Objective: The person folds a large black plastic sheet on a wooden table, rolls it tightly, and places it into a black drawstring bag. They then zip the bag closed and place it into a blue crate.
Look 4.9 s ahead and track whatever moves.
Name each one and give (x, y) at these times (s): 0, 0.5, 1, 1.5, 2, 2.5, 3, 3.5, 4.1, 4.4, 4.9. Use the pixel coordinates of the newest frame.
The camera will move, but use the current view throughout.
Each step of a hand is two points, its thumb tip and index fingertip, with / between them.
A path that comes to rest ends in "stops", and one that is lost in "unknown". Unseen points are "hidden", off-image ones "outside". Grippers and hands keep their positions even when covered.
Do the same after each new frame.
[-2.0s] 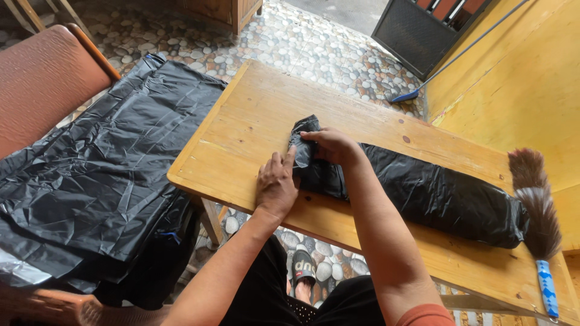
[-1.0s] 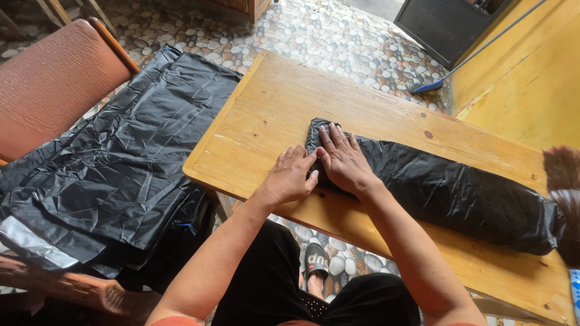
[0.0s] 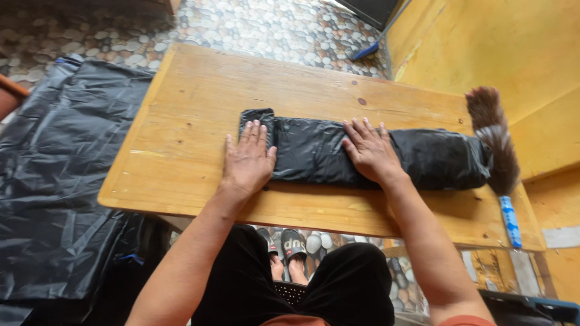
folded black plastic sheet: (353, 154) (349, 153) (360, 153) (355, 155) (352, 155) (358, 156) (366, 154) (365, 154) (374, 155) (370, 153) (359, 155)
left hand: (274, 149)/(263, 128) (270, 148)/(259, 128) (263, 147)/(253, 127) (263, 151)/(243, 124) (266, 157)/(229, 136) (267, 169)/(249, 152) (273, 163)/(276, 155) (277, 166)/(281, 154) (298, 147)/(294, 131) (309, 150)/(296, 135) (308, 153)/(293, 137)
right hand: (343, 142)/(343, 124) (415, 139)/(423, 128) (336, 146)/(331, 125) (249, 123)/(253, 126) (221, 127)/(260, 111) (247, 114)/(265, 117) (273, 114)/(286, 103) (289, 155)/(287, 133) (301, 155)/(301, 133) (318, 155)/(315, 135) (385, 148)/(390, 130)

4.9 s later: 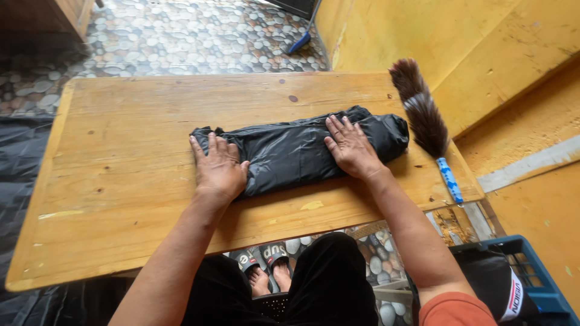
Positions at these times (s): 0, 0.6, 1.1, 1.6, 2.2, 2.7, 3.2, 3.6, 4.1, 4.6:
folded black plastic sheet: (301, 152) (298, 150) (295, 154) (298, 152) (299, 151) (304, 148) (300, 149) (290, 155) stops
left hand: (249, 163)/(230, 150) (249, 162)/(245, 145) (248, 163)/(247, 146) (247, 166)/(245, 145) (249, 169)/(280, 149) stops
right hand: (323, 140)/(325, 121) (349, 137)/(339, 121) (357, 135)/(376, 110) (377, 131)/(404, 123) (370, 129)/(387, 131) (393, 126)/(394, 132) (374, 137)/(383, 137) (373, 149)/(367, 127) (356, 138)/(355, 133) (352, 145)/(359, 118)

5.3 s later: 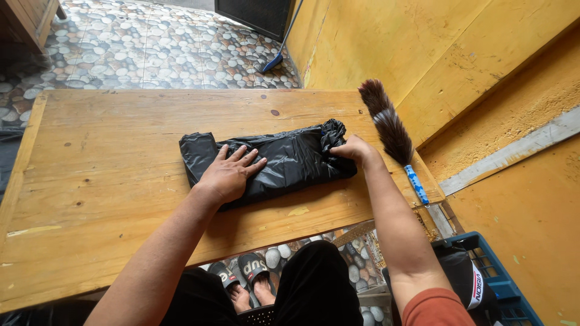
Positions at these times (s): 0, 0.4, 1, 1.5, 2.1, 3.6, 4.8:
folded black plastic sheet: (274, 163) (273, 163) (270, 167) (267, 167) (264, 170) (252, 174) (268, 169)
left hand: (238, 175)/(265, 161) (240, 175)/(265, 161) (241, 174)/(265, 161) (241, 174)/(264, 160) (271, 168)/(274, 159) (218, 168)/(166, 164) (255, 172)/(243, 145)
right hand: (317, 158)/(341, 148) (326, 151)/(338, 144) (318, 147)/(321, 135) (294, 150)/(309, 149) (295, 152)/(312, 152) (291, 153)/(301, 145) (287, 154)/(299, 149)

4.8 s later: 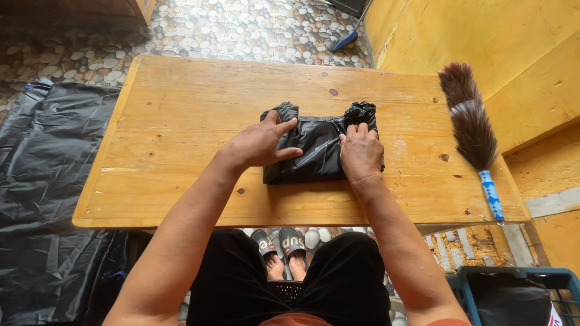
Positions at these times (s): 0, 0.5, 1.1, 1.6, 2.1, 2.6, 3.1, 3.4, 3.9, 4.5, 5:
folded black plastic sheet: (317, 149) (323, 150) (325, 146) (330, 149) (321, 146) (318, 145) (312, 144) (313, 143) (313, 141) (319, 140) (300, 134)
left hand: (301, 150)/(295, 122) (312, 152)/(328, 134) (318, 159)/(339, 141) (319, 160)/(339, 144) (318, 160)/(336, 144) (322, 161)/(326, 148) (316, 156)/(318, 129) (318, 147)/(315, 141) (320, 145)/(315, 141) (308, 149)/(308, 134) (306, 151)/(296, 137)
right hand: (340, 137)/(354, 133) (343, 137)/(358, 134) (352, 133)/(360, 132) (359, 135)/(378, 137) (351, 129)/(363, 112) (331, 132)/(344, 125) (329, 138)/(326, 118) (331, 138)/(334, 122) (328, 147)/(354, 145) (335, 139)/(355, 126) (306, 166)/(316, 127)

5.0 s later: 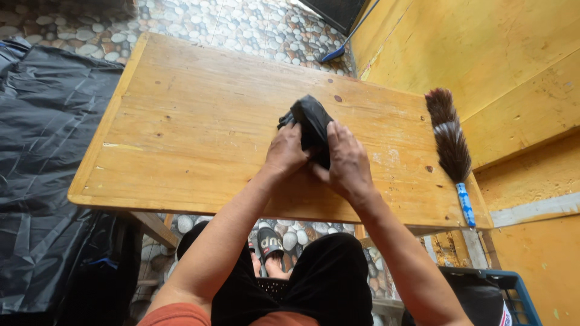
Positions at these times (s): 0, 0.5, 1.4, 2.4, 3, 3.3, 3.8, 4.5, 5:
folded black plastic sheet: (311, 131) (312, 133) (319, 136) (323, 129) (313, 136) (320, 133) (322, 138) (315, 138) (311, 139)
left hand: (313, 149)/(303, 134) (309, 113)/(287, 103) (307, 140)/(282, 114) (313, 108)/(285, 106) (307, 108)/(283, 118) (309, 112)/(287, 96) (328, 133)/(317, 115) (316, 123)/(306, 110) (312, 126)/(305, 113)
right hand: (315, 161)/(329, 125) (325, 163)/(318, 137) (341, 135)/(346, 132) (357, 115)/(346, 126) (331, 116)/(330, 132) (333, 118)/(333, 134) (339, 110)/(358, 106) (319, 107)/(317, 113) (310, 117)/(310, 117)

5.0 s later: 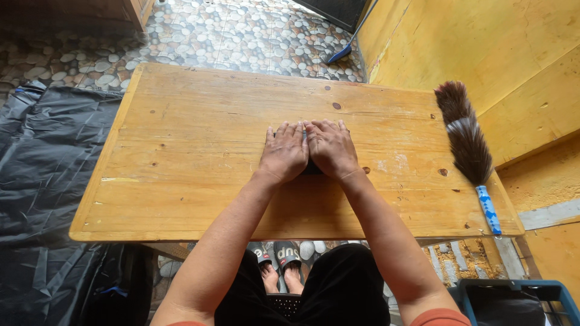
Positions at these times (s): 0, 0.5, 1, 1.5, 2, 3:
left hand: (307, 139)/(301, 125) (299, 138)/(288, 122) (302, 147)/(265, 134) (304, 148)/(258, 133) (262, 126)/(256, 143) (323, 142)/(308, 126)
right hand: (304, 130)/(306, 129) (304, 133)/(305, 129) (307, 130)/(307, 129) (308, 131)/(307, 129) (308, 129)/(308, 129) (350, 123)/(343, 104)

